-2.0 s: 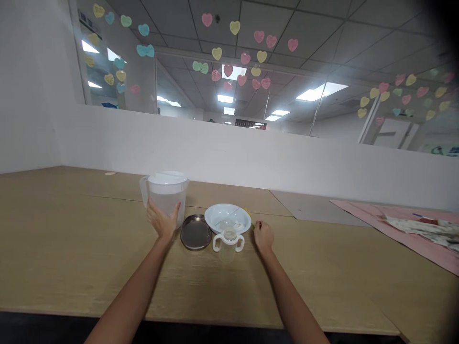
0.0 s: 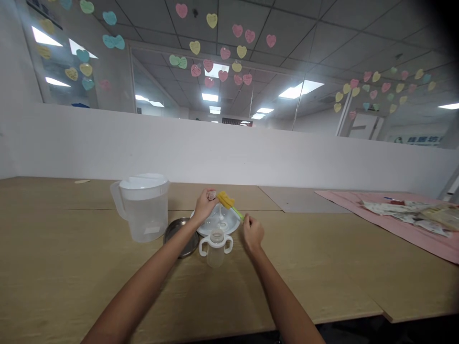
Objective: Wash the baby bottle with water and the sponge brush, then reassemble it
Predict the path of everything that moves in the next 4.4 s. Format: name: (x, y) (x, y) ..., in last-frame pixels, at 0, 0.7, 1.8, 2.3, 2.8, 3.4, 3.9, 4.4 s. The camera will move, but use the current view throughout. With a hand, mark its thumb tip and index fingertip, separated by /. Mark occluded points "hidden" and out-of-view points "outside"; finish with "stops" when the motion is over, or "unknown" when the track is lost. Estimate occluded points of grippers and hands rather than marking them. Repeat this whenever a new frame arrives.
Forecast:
yellow sponge brush with green handle: (234, 209) (226, 217) (236, 207) (231, 210) (229, 214) (231, 211) (235, 209) (230, 215)
weighted bottle straw with round top: (219, 206) (205, 202) (211, 200) (191, 207) (185, 216) (180, 226) (175, 235) (175, 235)
clear bottle cap: (206, 225) (206, 225) (206, 225) (206, 225) (206, 225) (211, 220) (207, 195) (216, 208)
left hand: (218, 199)/(215, 191) (211, 191)/(206, 184) (213, 197)/(215, 192) (197, 199)/(201, 189) unknown

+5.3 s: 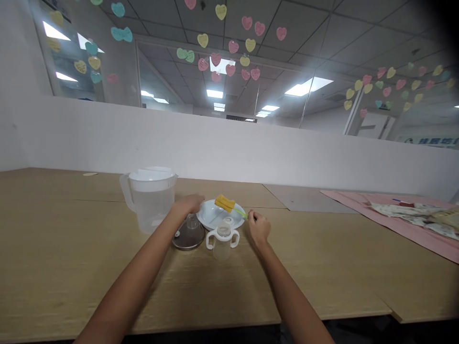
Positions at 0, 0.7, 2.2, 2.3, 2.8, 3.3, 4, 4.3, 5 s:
yellow sponge brush with green handle: (234, 208) (239, 207) (246, 200) (245, 200) (242, 203) (245, 200) (244, 207) (242, 209) (242, 203)
clear silicone nipple: hidden (217, 199) (194, 232) (194, 232) (194, 232) (194, 232) (194, 232) (194, 232) hidden
white bottle collar ring: (228, 221) (228, 221) (228, 221) (228, 221) (226, 221) (224, 202) (233, 198) (227, 198) (193, 232)
left hand: (201, 211)/(204, 208) (215, 202)/(219, 197) (196, 226)/(199, 221) (207, 218)/(209, 215) (226, 225)/(225, 225) (227, 199)/(222, 206) (231, 203)/(236, 191) (229, 198)/(229, 190) (202, 234)/(196, 226)
right hand: (252, 211)/(249, 219) (255, 211)/(251, 220) (260, 214)/(255, 214) (259, 214)/(255, 215) (256, 214)/(252, 213) (259, 213)/(254, 216) (257, 217)/(257, 225) (255, 214)/(254, 223) (257, 213)/(253, 222)

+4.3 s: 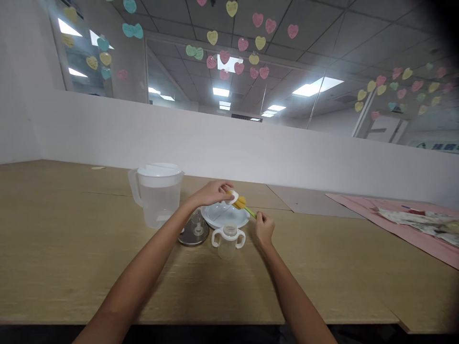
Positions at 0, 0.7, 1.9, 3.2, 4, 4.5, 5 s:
yellow sponge brush with green handle: (246, 208) (246, 203) (248, 203) (244, 212) (247, 210) (249, 209) (251, 222)
clear baby bottle with white handles: (228, 240) (228, 240) (229, 245) (228, 210) (244, 206) (234, 234) (231, 236)
white bottle collar ring: (233, 197) (198, 229) stops
left hand: (235, 197)/(234, 188) (206, 231)/(200, 223) (232, 251)/(241, 230) (231, 209)/(243, 203) (249, 198)/(243, 184) (240, 238)/(241, 220) (230, 229)/(229, 214)
right hand: (259, 214)/(257, 223) (261, 213)/(257, 222) (262, 212)/(256, 220) (254, 213)/(254, 221) (256, 221)/(256, 224) (258, 214)/(256, 215) (226, 209)/(225, 210)

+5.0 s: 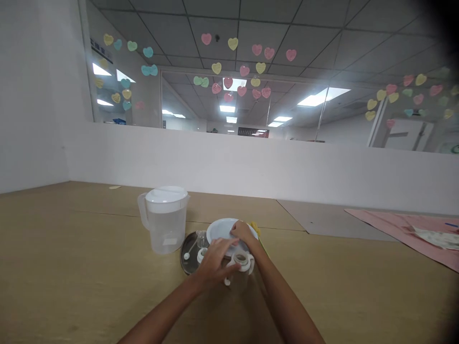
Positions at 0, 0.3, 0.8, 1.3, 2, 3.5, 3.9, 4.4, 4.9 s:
weighted bottle straw with round top: (191, 248) (196, 243) (203, 235) (210, 226) (219, 238) (216, 238) (217, 235) (214, 230) (218, 242)
thin wire straw brush: hidden (239, 224) (235, 207) (240, 198) (226, 211) (217, 226) (220, 224) (224, 222) (229, 219)
left hand: (238, 259)/(237, 239) (196, 234)/(198, 236) (194, 241)/(195, 241) (212, 228)/(217, 228) (221, 240)/(227, 243) (219, 241)/(225, 240) (219, 238)/(224, 240) (219, 235)/(225, 235) (225, 241)/(228, 245)
right hand: (234, 231)/(233, 232) (240, 217)/(236, 215) (235, 207)/(231, 207) (237, 205)/(238, 200) (225, 215)/(222, 212) (220, 236)/(215, 238) (213, 224)/(209, 229) (212, 222)/(213, 232) (241, 198)/(234, 200)

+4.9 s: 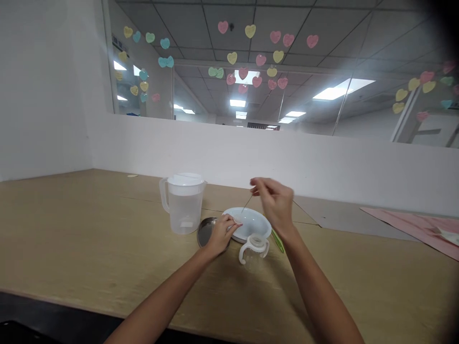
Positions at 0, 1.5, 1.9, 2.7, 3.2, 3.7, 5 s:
right hand: (262, 179)/(254, 182) (259, 182)/(257, 195) (258, 183)/(257, 195) (256, 184)/(255, 196) (253, 186)/(253, 198) stops

